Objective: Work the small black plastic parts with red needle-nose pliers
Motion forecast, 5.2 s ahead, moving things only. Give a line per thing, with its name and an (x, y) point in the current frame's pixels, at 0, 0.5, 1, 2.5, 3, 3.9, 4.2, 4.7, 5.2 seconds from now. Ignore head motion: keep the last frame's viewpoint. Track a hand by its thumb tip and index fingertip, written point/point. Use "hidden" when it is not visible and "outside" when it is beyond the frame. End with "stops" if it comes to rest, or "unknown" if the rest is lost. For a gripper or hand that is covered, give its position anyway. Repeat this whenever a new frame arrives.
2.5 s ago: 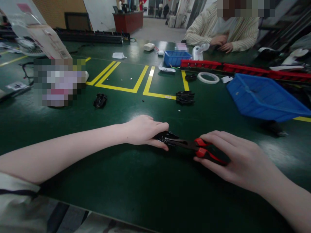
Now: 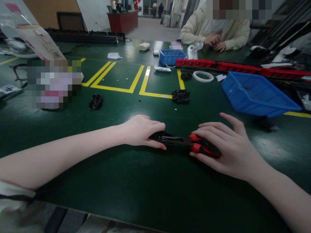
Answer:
right hand: (194, 149)/(194, 136) (194, 147)/(196, 136) (193, 150)/(193, 139) (195, 150)/(193, 136) (196, 150)/(195, 135) (195, 153)/(194, 140) (197, 150)/(196, 138) (194, 150)/(195, 138) (190, 155)/(191, 143)

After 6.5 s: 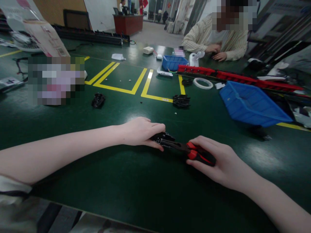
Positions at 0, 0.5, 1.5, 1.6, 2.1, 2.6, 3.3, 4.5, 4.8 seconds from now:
red and black needle-nose pliers: (189, 150) (190, 153) (189, 149) (190, 149) (190, 148) (188, 150) (189, 149) (195, 141) (194, 141)
left hand: (163, 151)/(159, 135) (164, 157)/(157, 138) (163, 155)/(161, 137) (163, 153)/(166, 135) (163, 151)/(167, 135) (164, 151)/(163, 135) (163, 151)/(162, 136) (164, 151)/(163, 135) (163, 148)/(165, 134)
right hand: (190, 159)/(187, 150) (196, 163)/(189, 151) (196, 153)/(191, 142) (196, 153)/(191, 143) (194, 156)/(189, 145) (194, 158)/(187, 148) (196, 152)/(190, 143) (195, 148)/(192, 135) (193, 145)/(190, 129)

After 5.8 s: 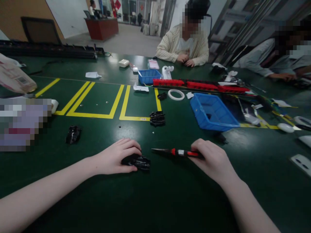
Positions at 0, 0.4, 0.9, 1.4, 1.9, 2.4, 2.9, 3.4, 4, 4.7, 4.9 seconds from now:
red and black needle-nose pliers: (177, 153) (171, 154) (170, 147) (168, 153) (164, 160) (164, 160) (164, 160) (162, 162) stops
left hand: (137, 168)/(142, 156) (137, 169)/(144, 158) (138, 167)/(145, 156) (139, 164)/(142, 153) (140, 167)/(145, 149) (141, 164)/(141, 154) (141, 165)/(140, 155) (141, 168)/(141, 155) (142, 170)/(137, 160) stops
right hand: (190, 152)/(192, 151) (177, 163)/(177, 152) (172, 160)/(178, 144) (169, 163)/(174, 143) (169, 166)/(171, 149) (170, 166)/(171, 150) (170, 165)/(170, 150) (167, 168)/(168, 153) (167, 168)/(168, 153) (167, 170)/(166, 154) (166, 170)/(166, 154)

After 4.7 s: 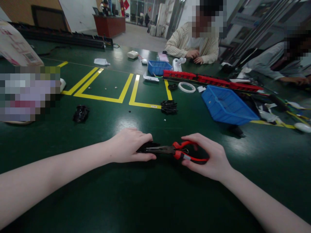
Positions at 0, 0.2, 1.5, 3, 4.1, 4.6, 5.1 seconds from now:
red and black needle-nose pliers: (176, 150) (176, 151) (177, 150) (178, 151) (183, 143) (184, 143) (184, 141)
small black plastic part: (148, 148) (148, 148) (149, 147) (149, 148) (147, 143) stops
left hand: (154, 156)/(149, 146) (154, 156)/(149, 146) (155, 155)/(149, 145) (154, 157)/(149, 145) (152, 149)/(141, 143) stops
right hand: (183, 157)/(182, 140) (182, 157)/(182, 140) (182, 159)/(183, 140) (184, 158)/(183, 140) (188, 152)/(190, 132) (188, 150)/(191, 133) (187, 149)/(191, 132)

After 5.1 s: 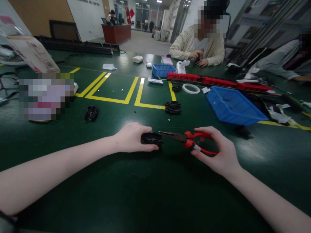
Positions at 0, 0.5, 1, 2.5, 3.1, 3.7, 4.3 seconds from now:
red and black needle-nose pliers: (188, 139) (188, 142) (183, 144) (181, 146) (185, 148) (187, 149) (182, 153)
small black plastic part: (151, 139) (151, 139) (151, 138) (154, 140) (154, 148) (155, 150) (153, 152)
left hand: (158, 147)/(146, 141) (159, 146)/(150, 141) (157, 144)/(163, 128) (158, 147)/(166, 127) (158, 163)/(165, 131) (163, 168)/(166, 139) (163, 169)/(164, 142)
right hand: (191, 147)/(195, 130) (191, 149)/(193, 130) (187, 151)/(189, 136) (186, 152)/(181, 138) (190, 155)/(182, 141) (190, 155)/(181, 140) (181, 159)/(179, 142)

